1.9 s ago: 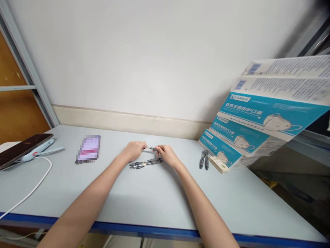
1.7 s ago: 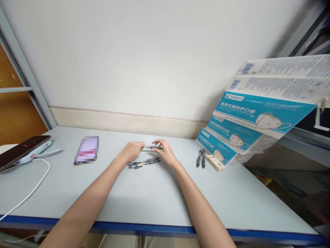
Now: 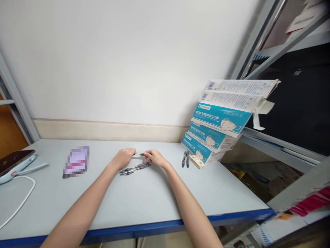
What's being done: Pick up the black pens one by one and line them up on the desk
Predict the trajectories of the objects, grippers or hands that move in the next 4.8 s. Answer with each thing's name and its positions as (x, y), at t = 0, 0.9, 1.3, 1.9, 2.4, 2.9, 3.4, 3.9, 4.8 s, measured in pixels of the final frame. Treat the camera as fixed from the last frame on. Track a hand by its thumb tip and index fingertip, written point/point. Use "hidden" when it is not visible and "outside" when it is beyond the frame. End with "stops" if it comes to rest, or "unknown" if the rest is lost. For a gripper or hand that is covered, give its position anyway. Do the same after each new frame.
black gel pen: (140, 154) (140, 153) (140, 153) (141, 153) (140, 152) (142, 152) (141, 151) (141, 153) (156, 155)
left hand: (133, 155)/(134, 158) (131, 153)/(132, 156) (130, 154)/(133, 156) (131, 154)/(133, 157) (135, 150)/(135, 148) (136, 152)/(137, 154) (136, 152)/(135, 151) (138, 154)/(137, 156) (129, 152)/(125, 154)
right hand: (144, 156)/(142, 155) (146, 153)/(141, 152) (145, 153)/(143, 151) (146, 154)/(145, 151) (147, 152)/(144, 150) (150, 151)/(149, 157) (147, 152)/(146, 153) (143, 152)/(141, 152) (143, 153)/(148, 160)

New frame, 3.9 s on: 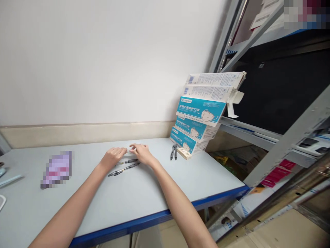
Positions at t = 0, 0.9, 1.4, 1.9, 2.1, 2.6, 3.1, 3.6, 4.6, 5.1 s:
black gel pen: (129, 150) (145, 150) (124, 163) (128, 161) stops
black gel pen: (172, 152) (172, 152) (172, 152) (166, 148) (164, 146) (126, 150) (129, 150) stops
left hand: (126, 152)/(126, 153) (117, 150)/(114, 153) (118, 151)/(114, 154) (117, 151)/(114, 155) (117, 151)/(114, 155) (124, 152)/(123, 152) (123, 151)/(122, 156) stops
right hand: (131, 149)/(130, 149) (131, 150)/(137, 156) (125, 159)/(119, 159) (173, 150)/(175, 148) (170, 148)/(169, 146) (130, 151)/(127, 151) (133, 150)/(131, 149) (133, 150)/(132, 148) (135, 150)/(133, 151) (133, 151)/(132, 149)

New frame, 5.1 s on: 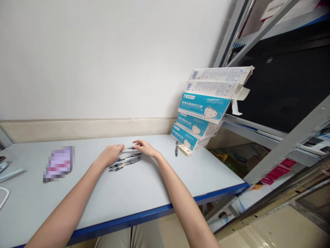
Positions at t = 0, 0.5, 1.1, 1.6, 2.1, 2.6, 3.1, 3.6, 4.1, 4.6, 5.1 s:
black gel pen: (129, 148) (130, 148) (131, 147) (131, 148) (130, 145) (131, 146) (131, 147) (132, 146) (131, 145) (130, 145) (144, 143)
left hand: (124, 148)/(122, 152) (124, 148)/(122, 152) (122, 147)/(120, 151) (126, 149)/(124, 152) (124, 148)/(123, 150) (123, 147)/(122, 150) (124, 147)/(122, 150) (125, 146)/(126, 147) (124, 145)/(124, 145) (127, 147)/(126, 146) (119, 147)/(114, 150)
right hand: (134, 147)/(132, 144) (135, 149)/(133, 146) (140, 145)/(137, 146) (135, 150)/(134, 145) (137, 145)/(135, 144) (137, 146)/(135, 143) (134, 147)/(133, 143) (135, 146)/(133, 145) (137, 144)/(136, 148) (132, 144)/(130, 145) (133, 140)/(140, 148)

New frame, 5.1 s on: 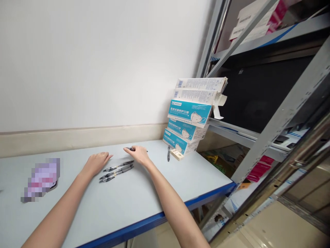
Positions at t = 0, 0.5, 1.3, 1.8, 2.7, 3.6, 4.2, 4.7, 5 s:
black gel pen: (136, 149) (136, 151) (120, 162) (117, 165) (116, 165) (118, 165) (121, 163) stops
black gel pen: (169, 154) (169, 154) (169, 154) (169, 154) (169, 154) (169, 154) (159, 148) (152, 143) (121, 155)
left hand: (111, 155)/(106, 159) (110, 154)/(106, 158) (113, 159)/(115, 160) (115, 158)/(114, 160) (114, 159)/(113, 162) (115, 161)/(112, 164) (110, 158)/(106, 163) (112, 156)/(111, 157) (117, 155)/(118, 155)
right hand: (125, 148)/(132, 155) (123, 152)/(128, 156) (114, 158)/(110, 156) (115, 155)/(112, 157) (114, 157)/(111, 156) (118, 157)/(114, 158) (166, 146)/(168, 144) (156, 146)/(156, 145) (123, 154)/(122, 156)

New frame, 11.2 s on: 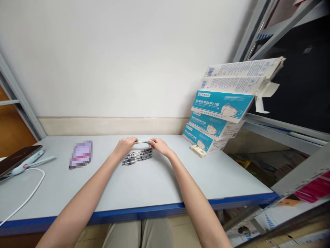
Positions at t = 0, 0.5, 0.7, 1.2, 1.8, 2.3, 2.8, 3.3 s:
black gel pen: (144, 142) (156, 142) (158, 142) (141, 150) (137, 151) stops
left hand: (138, 143)/(136, 143) (129, 143)/(126, 143) (131, 145)/(127, 146) (130, 144)/(128, 145) (134, 147)/(134, 146) stops
right hand: (149, 141)/(148, 148) (143, 141)/(151, 147) (146, 141)/(151, 148) (133, 153)/(136, 151) (138, 146)/(133, 143) (141, 145)/(134, 145) stops

